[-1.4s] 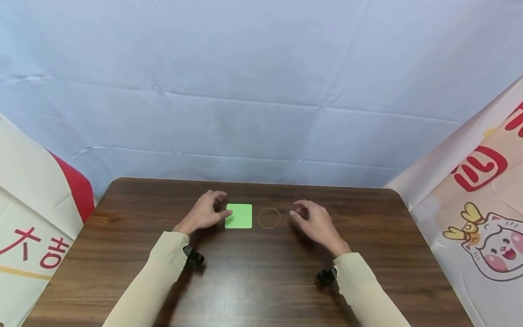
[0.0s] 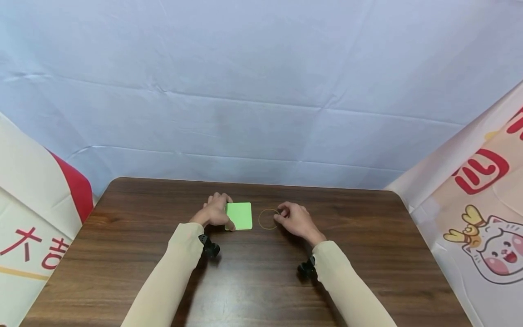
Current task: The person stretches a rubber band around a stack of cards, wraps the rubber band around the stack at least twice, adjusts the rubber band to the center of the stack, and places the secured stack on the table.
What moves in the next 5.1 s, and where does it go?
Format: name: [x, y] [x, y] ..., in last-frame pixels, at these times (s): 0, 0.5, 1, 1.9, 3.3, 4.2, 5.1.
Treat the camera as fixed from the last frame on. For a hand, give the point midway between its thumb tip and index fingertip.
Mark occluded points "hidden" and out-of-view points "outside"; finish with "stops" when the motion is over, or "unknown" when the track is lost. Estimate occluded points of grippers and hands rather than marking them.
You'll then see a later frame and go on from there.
stack of green cards: [239, 216] [239, 215] [241, 212] [240, 216] [239, 211] [245, 201] [247, 199]
tan rubber band: [269, 219] [269, 219] [269, 219] [270, 221] [286, 212] [295, 200] [284, 204]
left hand: [240, 216] [239, 212] [242, 209] [243, 214] [241, 211] [246, 202] [248, 196]
right hand: [282, 212] [280, 210] [281, 211] [283, 218] [294, 206] [299, 194] [285, 201]

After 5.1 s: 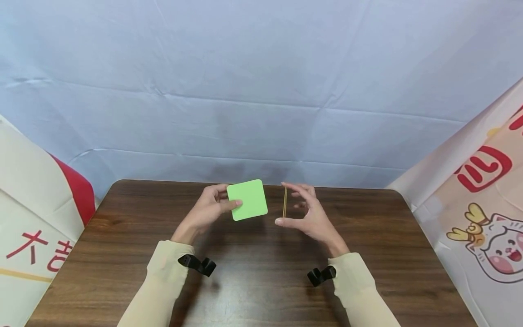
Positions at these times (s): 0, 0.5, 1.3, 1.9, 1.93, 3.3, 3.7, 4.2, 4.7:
stack of green cards: [247, 200] [254, 204] [259, 210] [254, 198] [254, 197] [240, 185] [240, 181] stops
tan rubber band: [284, 204] [277, 206] [271, 209] [267, 207] [266, 207] [255, 190] [256, 185] [250, 172] [250, 174]
left hand: [248, 197] [254, 202] [260, 208] [256, 197] [255, 196] [243, 187] [242, 183] stops
right hand: [285, 202] [278, 206] [272, 209] [270, 218] [270, 219] [269, 212] [278, 196] [279, 189] [282, 189]

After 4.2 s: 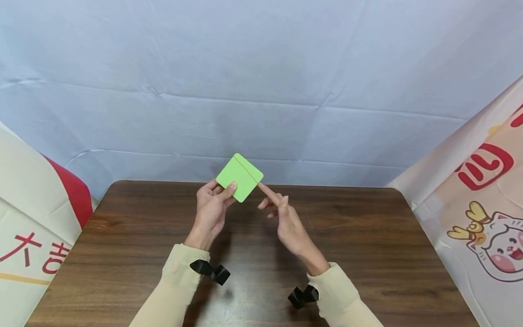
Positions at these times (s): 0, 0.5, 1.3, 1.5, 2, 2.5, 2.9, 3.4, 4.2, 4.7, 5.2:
stack of green cards: [239, 177] [239, 179] [243, 190] [243, 190] [244, 199] [252, 215] [254, 217] [255, 218] [257, 216] [256, 206] [261, 205]
tan rubber band: [248, 173] [247, 175] [255, 190] [254, 189] [254, 201] [263, 219] [265, 222] [267, 222] [267, 220] [267, 207] [270, 206]
left hand: [241, 179] [240, 181] [242, 190] [240, 190] [243, 196] [250, 209] [253, 213] [256, 214] [257, 212] [256, 204] [261, 204]
right hand: [277, 189] [280, 190] [278, 197] [278, 197] [275, 206] [272, 217] [272, 216] [272, 215] [278, 207] [279, 202] [281, 196]

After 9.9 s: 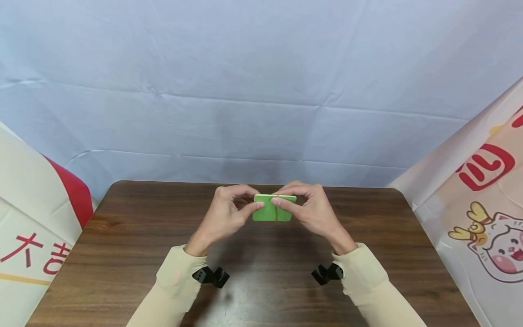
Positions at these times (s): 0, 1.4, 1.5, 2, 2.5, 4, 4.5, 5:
stack of green cards: [273, 207] [271, 202] [271, 201] [271, 200] [273, 196] [273, 187] [269, 189] [266, 196]
tan rubber band: [276, 209] [272, 202] [272, 201] [272, 200] [274, 196] [272, 187] [269, 189] [266, 196]
right hand: [279, 200] [284, 203] [283, 206] [280, 212] [282, 209] [276, 206] [279, 207] [285, 197]

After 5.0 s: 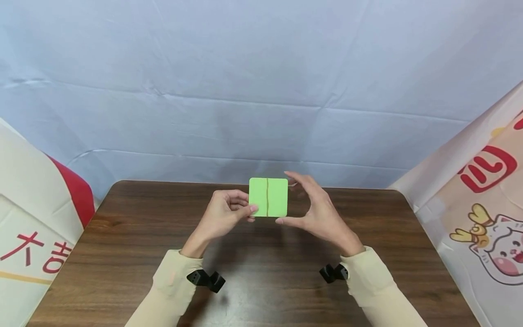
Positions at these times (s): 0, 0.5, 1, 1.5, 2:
stack of green cards: [268, 197] [268, 201] [266, 206] [259, 218] [253, 226]
tan rubber band: [267, 197] [267, 201] [265, 206] [259, 218] [252, 226]
left hand: [263, 207] [262, 202] [262, 208] [257, 219] [252, 226]
right hand: [287, 198] [285, 203] [284, 207] [276, 219] [267, 226]

